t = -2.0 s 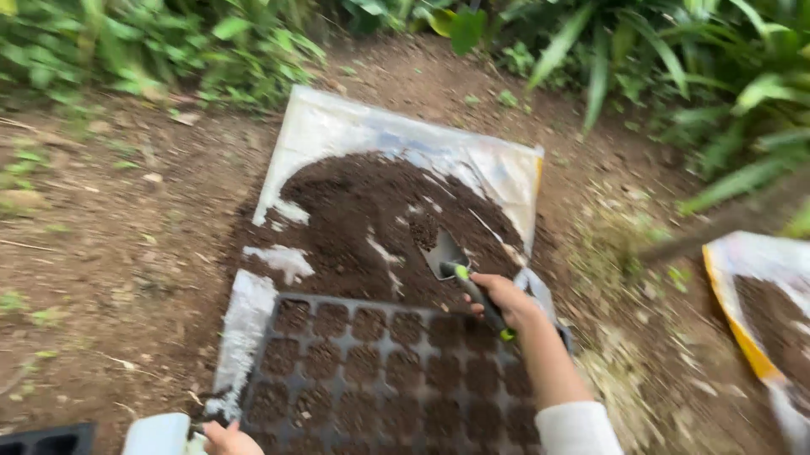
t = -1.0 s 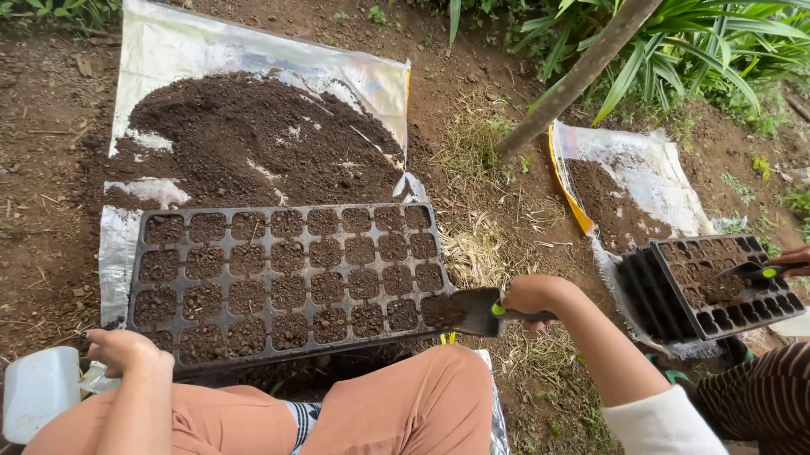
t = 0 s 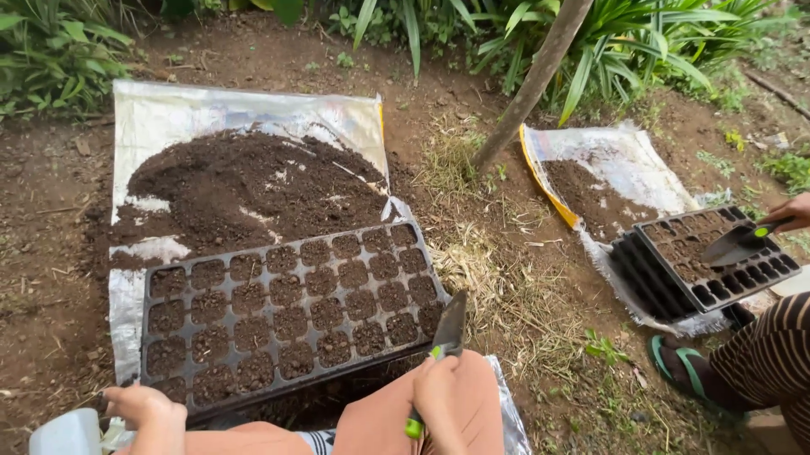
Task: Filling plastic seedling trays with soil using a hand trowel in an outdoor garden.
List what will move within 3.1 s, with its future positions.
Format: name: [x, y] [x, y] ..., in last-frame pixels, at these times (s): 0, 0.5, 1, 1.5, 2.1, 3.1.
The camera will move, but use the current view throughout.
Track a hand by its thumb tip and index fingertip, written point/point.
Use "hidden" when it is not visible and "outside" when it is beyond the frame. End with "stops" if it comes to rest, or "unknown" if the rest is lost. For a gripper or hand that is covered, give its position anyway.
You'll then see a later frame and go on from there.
hand trowel with black and green handle: [440, 349] [381, 282] [342, 340] [334, 254] [370, 265] [310, 294]
left hand: [100, 399]/[114, 393] [101, 398]/[118, 399] [102, 403]/[119, 396] [105, 391]/[119, 393] [111, 387]/[124, 394] [97, 390]/[119, 390]
right hand: [445, 379]/[449, 391] [384, 295]/[380, 295] [330, 351]/[330, 358] [331, 260]/[325, 262] [371, 259]/[363, 262] [336, 311]/[339, 308]

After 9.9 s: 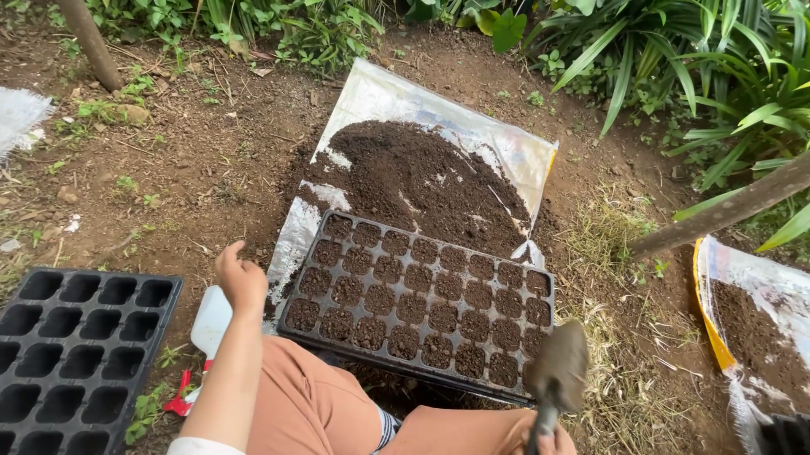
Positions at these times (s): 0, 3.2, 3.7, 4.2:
hand trowel with black and green handle: [552, 392] hidden hidden outside
white spray bottle with red trigger: [209, 335] [209, 335] [232, 323] [208, 296]
left hand: [245, 267]/[243, 243] [239, 359]/[225, 369] [214, 257]/[216, 296] [190, 242]/[199, 260]

